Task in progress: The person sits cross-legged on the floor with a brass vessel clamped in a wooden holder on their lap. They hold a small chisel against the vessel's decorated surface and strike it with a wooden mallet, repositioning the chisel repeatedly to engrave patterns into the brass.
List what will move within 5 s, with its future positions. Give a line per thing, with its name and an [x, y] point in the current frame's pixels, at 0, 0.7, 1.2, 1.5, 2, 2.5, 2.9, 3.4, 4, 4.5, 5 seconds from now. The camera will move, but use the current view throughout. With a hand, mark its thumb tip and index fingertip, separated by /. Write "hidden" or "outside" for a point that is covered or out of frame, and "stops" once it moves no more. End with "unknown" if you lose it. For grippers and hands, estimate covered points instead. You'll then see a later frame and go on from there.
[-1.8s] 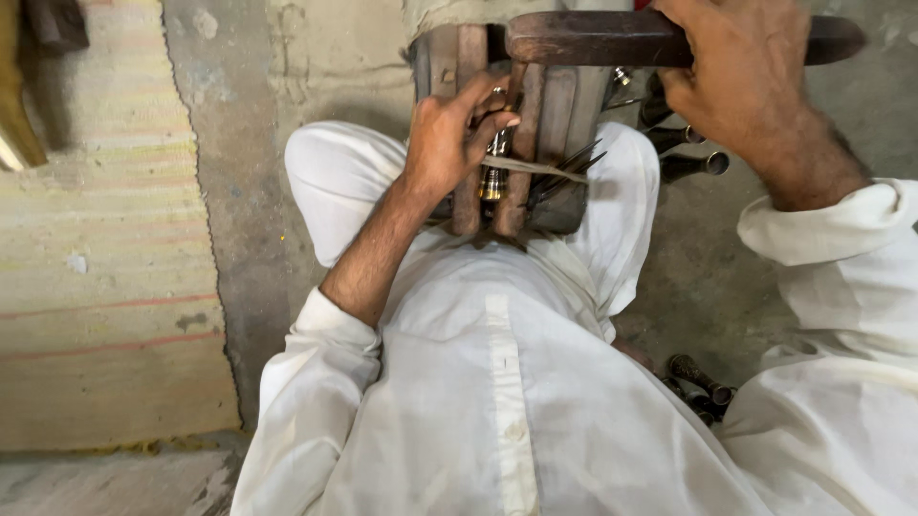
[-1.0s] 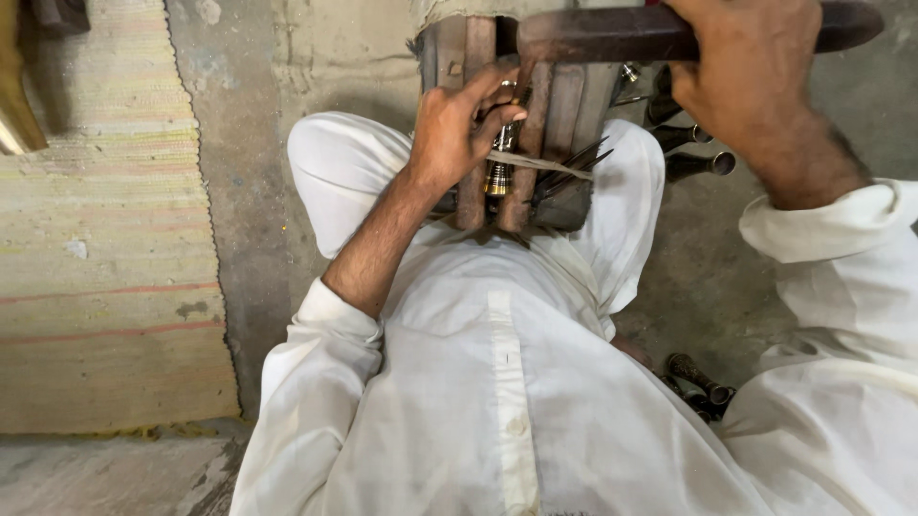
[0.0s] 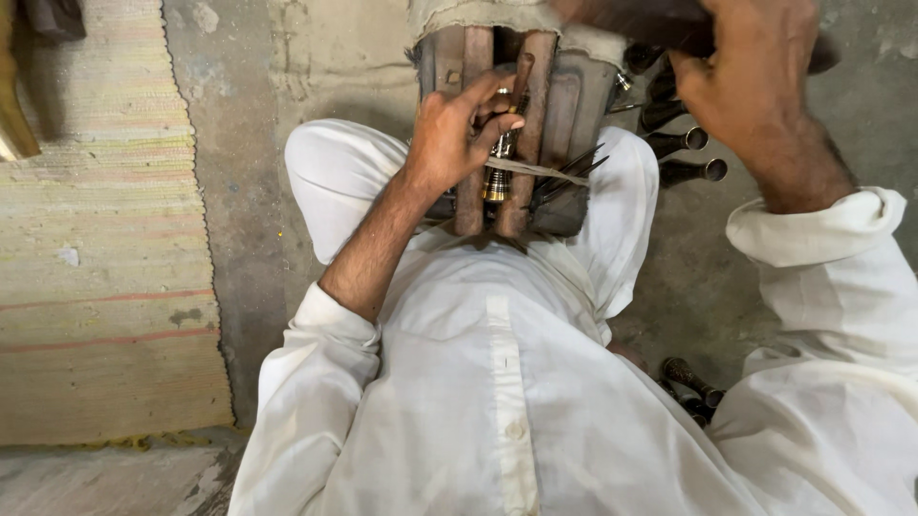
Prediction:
dark wooden mallet stick: [688, 27] [664, 76] [534, 73] [562, 80] [671, 101] [673, 113] [684, 114] [687, 93] [696, 116] [702, 116] [577, 88]
small engraving chisel: [519, 83] [485, 67] [443, 79] [527, 88] [539, 111] [539, 111] [540, 111] [542, 111] [538, 114] [534, 129] [456, 78]
left hand: [520, 122]/[512, 73] [496, 97]/[491, 62] [458, 109]/[453, 76] [514, 120]/[522, 77] [525, 135]/[534, 101] [527, 136]/[529, 106] [526, 133]/[534, 103] [524, 134]/[536, 102] [518, 134]/[534, 101] [506, 135]/[536, 114] [471, 106]/[462, 76]
right hand: [682, 54]/[678, 14] [637, 95]/[655, 62] [486, 106]/[513, 92] [522, 116]/[531, 75] [638, 122]/[667, 105] [670, 123]/[677, 102] [676, 122]/[688, 96] [673, 113]/[701, 90] [691, 122]/[699, 97] [696, 136]/[704, 108] [532, 115]/[565, 79]

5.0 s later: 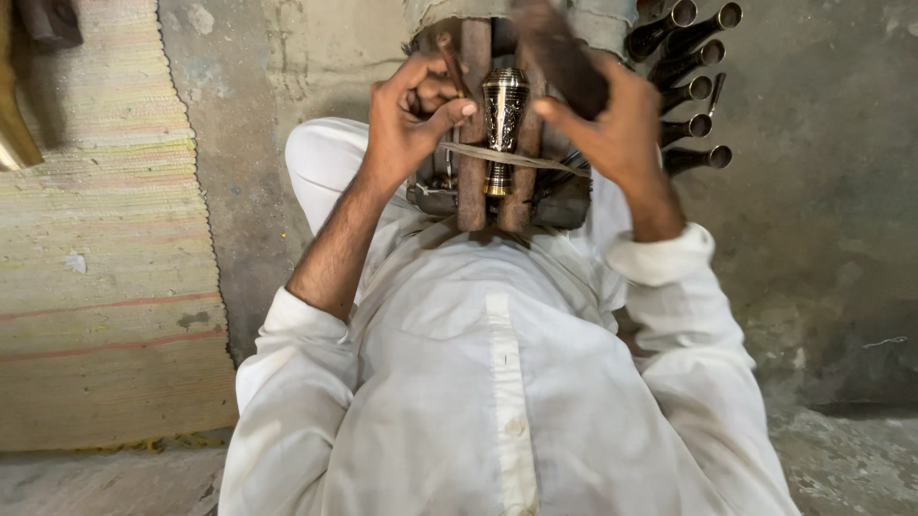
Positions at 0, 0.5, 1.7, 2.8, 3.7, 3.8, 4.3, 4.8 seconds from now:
dark wooden mallet stick: [577, 77] [542, 56] [685, 152] [713, 145] [694, 154] [705, 158] [628, 140] [627, 97]
small engraving chisel: [455, 72] [509, 82] [540, 128] [543, 132] [526, 145] [527, 147] [489, 74] [509, 67]
left hand: [471, 100]/[460, 70] [499, 118]/[506, 80] [522, 135]/[532, 119] [514, 130]/[538, 121] [495, 139]/[531, 130] [497, 138]/[527, 129] [498, 100]/[490, 66] [511, 96]/[505, 52]
right hand: [532, 107]/[564, 69] [504, 97]/[514, 76] [678, 156]/[684, 127] [692, 162]/[704, 137] [695, 149]/[704, 124] [694, 150]/[699, 128] [604, 167]/[605, 149] [598, 133]/[605, 104]

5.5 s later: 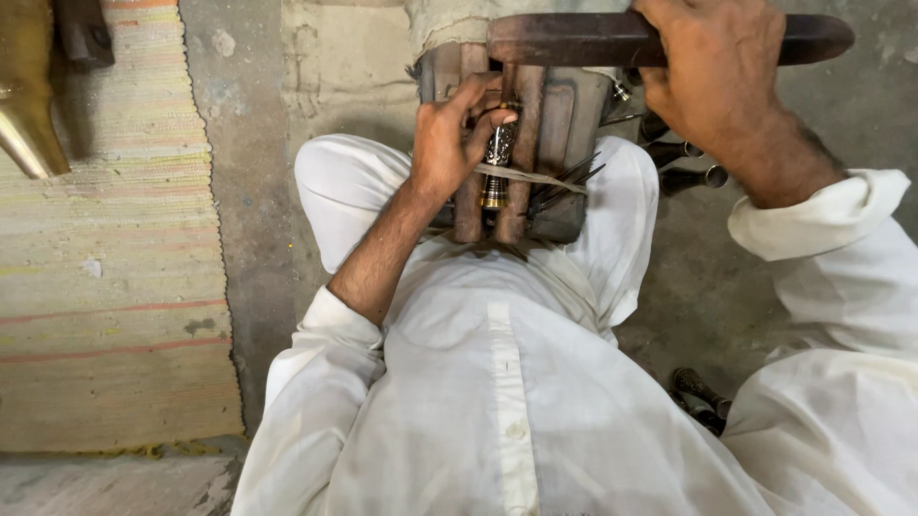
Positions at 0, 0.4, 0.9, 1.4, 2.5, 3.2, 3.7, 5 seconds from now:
dark wooden mallet stick: [668, 40] [676, 32] [670, 30] [688, 16] [686, 39] [697, 37] [692, 40] [519, 72]
small engraving chisel: [508, 86] [510, 89] [514, 85] [512, 85] [519, 98] [522, 102] [524, 97] [432, 84]
left hand: [505, 110]/[499, 71] [506, 113]/[500, 71] [512, 114]/[504, 73] [513, 116]/[506, 76] [519, 125]/[511, 83] [521, 124]/[516, 83] [520, 126]/[519, 81] [461, 107]/[442, 78]
right hand: [644, 50]/[642, 12] [650, 49]/[659, 10] [654, 51]/[657, 10] [673, 42]/[678, 5] [667, 58]/[656, 21] [672, 49]/[666, 24] [680, 58]/[680, 29] [475, 106]/[513, 76]

